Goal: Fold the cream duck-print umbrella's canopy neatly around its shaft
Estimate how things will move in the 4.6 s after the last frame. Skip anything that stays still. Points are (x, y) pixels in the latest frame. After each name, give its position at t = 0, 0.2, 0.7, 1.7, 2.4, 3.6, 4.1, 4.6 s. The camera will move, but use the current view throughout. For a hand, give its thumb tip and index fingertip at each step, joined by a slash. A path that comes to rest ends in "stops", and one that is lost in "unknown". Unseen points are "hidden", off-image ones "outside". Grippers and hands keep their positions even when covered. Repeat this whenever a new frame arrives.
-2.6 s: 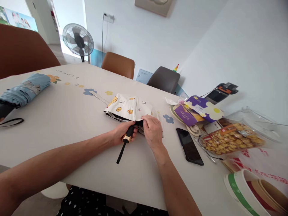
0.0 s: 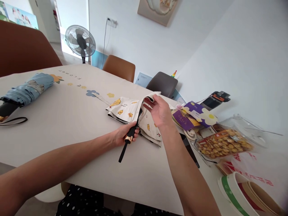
cream duck-print folding umbrella: (137, 115) (135, 115) (134, 116) (136, 119) (135, 119) (139, 121) (140, 121) (138, 119)
left hand: (137, 122)/(138, 128) (136, 123)/(137, 128) (139, 122)/(138, 128) (142, 129)/(141, 135) (141, 131)/(141, 136) (141, 128)/(140, 134) (141, 128)/(140, 134) (140, 126)/(139, 132)
right hand: (154, 95)/(153, 98) (136, 100)/(136, 102) (125, 104)/(124, 106) (135, 117)/(133, 115) (129, 120)/(130, 125) (163, 134)/(162, 134) (166, 132)/(166, 135) (150, 100)/(146, 105)

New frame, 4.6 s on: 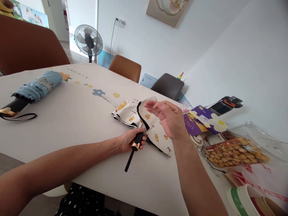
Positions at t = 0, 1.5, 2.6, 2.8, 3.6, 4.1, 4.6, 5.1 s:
cream duck-print folding umbrella: (144, 122) (142, 120) (142, 119) (143, 118) (145, 121) (150, 122) (156, 123) (161, 123)
left hand: (145, 129)/(145, 135) (146, 132)/(145, 136) (144, 126)/(142, 132) (145, 124)/(143, 131) (150, 132)/(146, 138) (154, 139)/(151, 145) (153, 146)/(148, 148) (151, 144)/(146, 144)
right hand: (159, 103)/(155, 108) (144, 121)/(145, 126) (149, 131)/(142, 138) (148, 131)/(144, 135) (151, 127)/(144, 131) (153, 125)/(142, 128) (155, 129)/(152, 126) (156, 128)/(158, 123)

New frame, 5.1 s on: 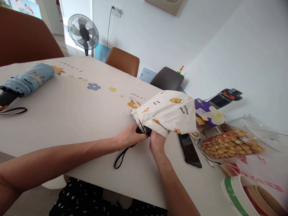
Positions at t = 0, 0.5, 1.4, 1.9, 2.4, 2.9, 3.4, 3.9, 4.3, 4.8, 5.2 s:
cream duck-print folding umbrella: (158, 116) (148, 116) (144, 115) (145, 120) (145, 120) (143, 116) (141, 115) (140, 114) (139, 114) (140, 113) (136, 116)
left hand: (146, 137)/(141, 137) (148, 135)/(142, 142) (142, 129)/(137, 131) (142, 132)/(137, 133) (142, 132)/(138, 133) (143, 130)/(139, 132) (143, 125)/(140, 129) (143, 126)/(139, 130) (143, 127)/(139, 130) (142, 128)/(139, 130) (142, 129)/(138, 132)
right hand: (152, 121)/(155, 116) (149, 122)/(148, 117) (186, 124)/(183, 125) (207, 125)/(201, 125) (178, 127)/(179, 126) (166, 87)/(166, 90) (163, 100)/(160, 102) (150, 127)/(149, 122) (153, 116)/(152, 112) (168, 95)/(167, 100) (136, 93)/(133, 95)

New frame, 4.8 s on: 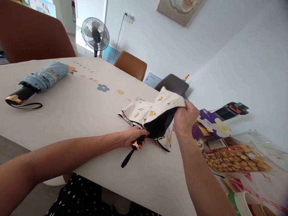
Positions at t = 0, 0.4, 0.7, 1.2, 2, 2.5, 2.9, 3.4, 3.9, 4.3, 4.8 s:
cream duck-print folding umbrella: (149, 119) (145, 122) (144, 122) (144, 122) (147, 125) (157, 131) (158, 131) (157, 131) (147, 122) (145, 120) (146, 120)
left hand: (149, 134)/(146, 136) (149, 135)/(145, 138) (149, 135)/(146, 137) (150, 136)/(145, 139) (152, 134)/(145, 138) (151, 144)/(144, 149) (151, 145)/(144, 151) (155, 142)/(147, 145) (150, 131)/(148, 136) (148, 127)/(147, 132) (146, 126)/(145, 131)
right hand: (178, 104)/(177, 109) (146, 99)/(143, 100) (143, 100)/(141, 102) (144, 103)/(142, 105) (145, 102)/(149, 91) (170, 106)/(171, 110) (172, 103)/(173, 105) (167, 103)/(166, 102) (165, 115)/(163, 114) (156, 132)/(155, 134) (174, 134)/(171, 138)

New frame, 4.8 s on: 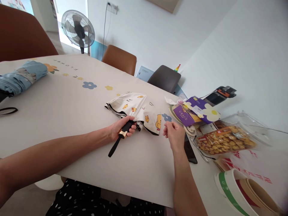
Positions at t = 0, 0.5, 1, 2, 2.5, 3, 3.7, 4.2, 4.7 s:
cream duck-print folding umbrella: (134, 112) (134, 112) (134, 110) (129, 112) (129, 111) (129, 112) (128, 113) (129, 110) (156, 110)
left hand: (135, 119)/(134, 124) (135, 119)/(134, 124) (136, 120)/(136, 126) (139, 121)/(134, 126) (139, 121)/(134, 126) (137, 123)/(134, 126) (138, 123)/(134, 126) (138, 122)/(135, 126) (141, 125)/(137, 131)
right hand: (164, 124)/(162, 128) (163, 122)/(162, 123) (161, 88)/(160, 92) (130, 91)/(127, 91) (126, 103)/(124, 105) (125, 111)/(125, 115) (123, 105)/(124, 99) (142, 97)/(143, 96) unknown

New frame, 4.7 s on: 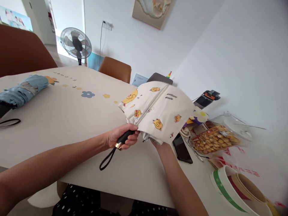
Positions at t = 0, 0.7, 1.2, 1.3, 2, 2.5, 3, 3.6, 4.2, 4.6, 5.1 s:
cream duck-print folding umbrella: (149, 114) (134, 120) (136, 127) (136, 127) (143, 128) (137, 122) (141, 123) (142, 123) (138, 122) stops
left hand: (138, 129)/(134, 134) (136, 131)/(134, 134) (139, 138)/(138, 142) (139, 137)/(137, 142) (143, 139)/(138, 137) (140, 129)/(139, 131) (142, 132)/(139, 135) (143, 130)/(140, 135) stops

